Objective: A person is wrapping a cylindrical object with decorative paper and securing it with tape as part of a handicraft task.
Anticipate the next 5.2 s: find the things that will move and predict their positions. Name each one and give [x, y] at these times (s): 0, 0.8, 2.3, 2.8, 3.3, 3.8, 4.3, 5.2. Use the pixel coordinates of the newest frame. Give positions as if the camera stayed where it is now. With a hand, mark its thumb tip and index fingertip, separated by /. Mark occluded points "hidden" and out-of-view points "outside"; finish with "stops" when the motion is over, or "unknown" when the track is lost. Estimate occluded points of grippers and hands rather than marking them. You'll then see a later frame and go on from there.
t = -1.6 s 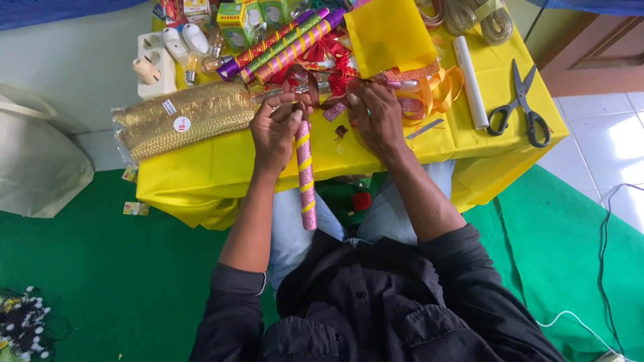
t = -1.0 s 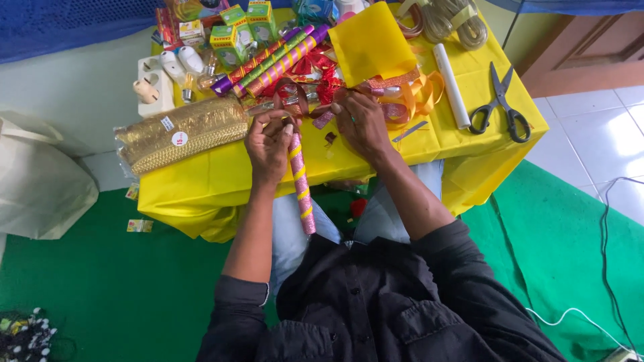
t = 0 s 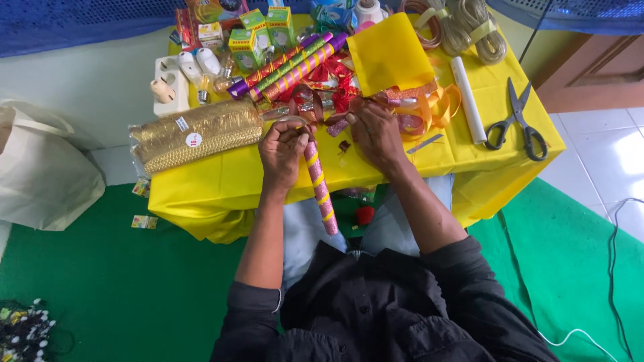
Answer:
pink glitter tube with yellow spiral: [319, 182] [326, 177] [324, 161] [314, 179] [311, 183] [312, 183] [333, 161] [350, 155]
roll of yellow-backed tape: [292, 129] [291, 128] [303, 99] [293, 128] [294, 131] [293, 130] [285, 128] [294, 133]
left hand: [309, 137]/[303, 125] [307, 135]/[299, 126] [314, 103]/[314, 92] [307, 133]/[298, 119] [298, 134]/[287, 130] [303, 133]/[291, 130] [296, 127]/[285, 110] [310, 173]/[310, 163]
right hand: [345, 115]/[353, 133] [347, 114]/[351, 126] [377, 106]/[355, 114] [385, 100]/[365, 111] [377, 100]/[359, 114] [374, 104]/[356, 123] [337, 147]/[322, 134] [350, 159]/[340, 149]

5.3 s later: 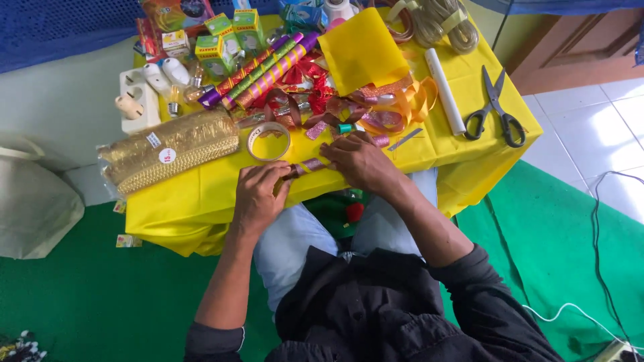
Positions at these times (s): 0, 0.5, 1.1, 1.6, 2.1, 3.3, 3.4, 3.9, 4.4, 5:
roll of yellow-backed tape: [269, 142] [269, 142] [269, 142] [269, 142] [269, 142] [267, 138] [268, 139] [266, 133] [283, 131] [283, 132]
thin metal cutter blade: [406, 139] [403, 140] [404, 139] [413, 131] [411, 127] [378, 99] [372, 104] [341, 119] [334, 118] [304, 127]
left hand: [290, 181]/[289, 172] [286, 183]/[288, 166] [292, 183]/[283, 165] [291, 183]/[282, 164] [287, 181]/[280, 164] [284, 159]/[287, 143] [283, 157]/[287, 144] [265, 138]/[263, 122] [288, 136]/[284, 113] [286, 137]/[285, 115]
right hand: [329, 161]/[319, 153] [402, 146]/[397, 142] [410, 138]/[407, 135] [421, 137]/[413, 132] [424, 116]/[407, 117] [368, 101]/[372, 105] [362, 104]/[365, 100] [339, 130]/[344, 100] [330, 130]/[326, 127] [310, 124]/[307, 117]

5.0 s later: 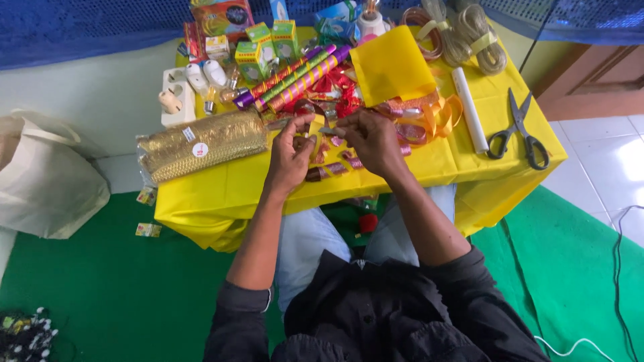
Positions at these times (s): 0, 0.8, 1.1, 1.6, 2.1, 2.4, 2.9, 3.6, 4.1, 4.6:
thin metal cutter blade: [333, 132] [326, 140] [325, 138] [324, 137] [322, 138] [321, 141] stops
left hand: [314, 141]/[315, 119] [315, 137]/[314, 126] [315, 136]/[313, 127] [315, 138]/[314, 129] [321, 145]/[316, 122] [319, 149]/[320, 128] [309, 123]/[316, 133] [323, 139]/[317, 132] [311, 142]/[313, 129] [310, 142]/[317, 124]
right hand: [338, 130]/[336, 123] [334, 136]/[333, 140] [333, 137]/[332, 141] [335, 140]/[334, 142] [332, 144]/[332, 142] [330, 146]/[328, 142] [327, 148]/[322, 144] stops

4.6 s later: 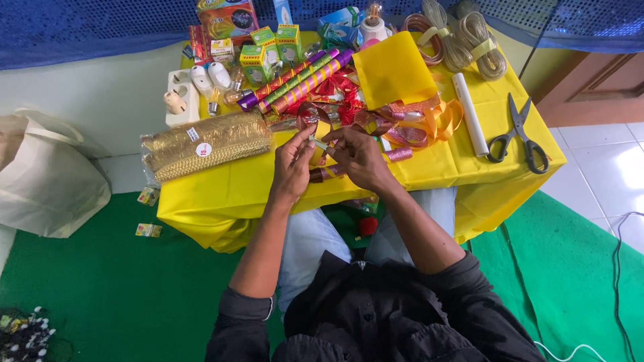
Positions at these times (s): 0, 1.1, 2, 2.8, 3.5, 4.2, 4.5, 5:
right hand: [329, 151]/[323, 141] [327, 152]/[326, 136] [341, 159]/[331, 162] [334, 157]/[319, 145] [335, 154]/[319, 142] [340, 158]/[322, 150] [339, 156]/[319, 148] [339, 159]/[323, 144]

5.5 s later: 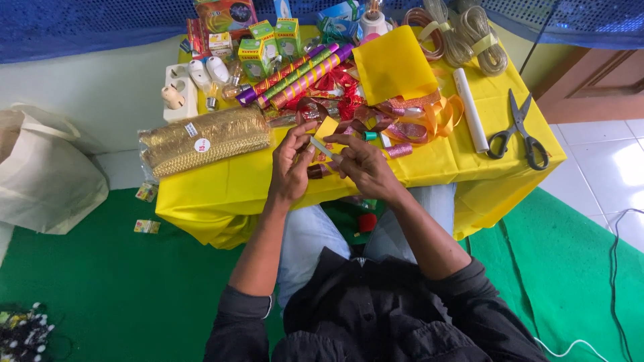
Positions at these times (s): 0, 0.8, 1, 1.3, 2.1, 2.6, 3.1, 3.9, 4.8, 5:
left hand: [313, 147]/[320, 123] [317, 140]/[315, 126] [317, 140]/[315, 125] [319, 143]/[317, 124] [312, 141]/[314, 123] [318, 141]/[315, 122] [316, 142]/[314, 122] [306, 143]/[312, 129] [312, 141]/[307, 120] [315, 143]/[312, 122]

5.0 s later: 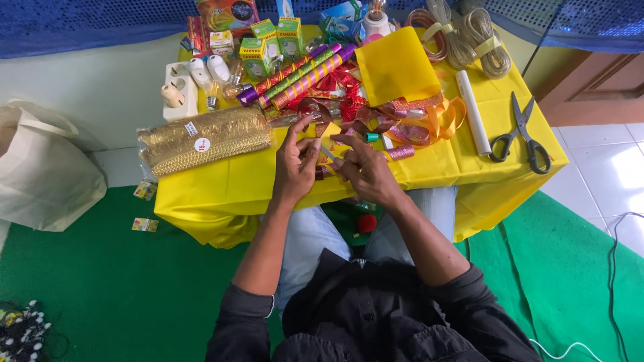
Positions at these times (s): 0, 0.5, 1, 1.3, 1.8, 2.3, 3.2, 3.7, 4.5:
roll of yellow-backed tape: [324, 140] [321, 138] [321, 137] [308, 133] [314, 131] [308, 130] [296, 138] stops
thin metal cutter blade: [328, 153] [323, 147] [321, 141] [359, 135] [414, 142] stops
left hand: [318, 143]/[314, 122] [315, 142]/[302, 116] [317, 143]/[296, 113] [304, 141]/[295, 120] [313, 136]/[311, 123] [314, 134]/[313, 127] [327, 157]/[335, 157] [332, 155]/[338, 155] [329, 145]/[328, 145]
right hand: [340, 160]/[329, 141] [332, 151]/[327, 129] [333, 147]/[329, 124] [372, 150]/[370, 129] [423, 146]/[422, 146] stops

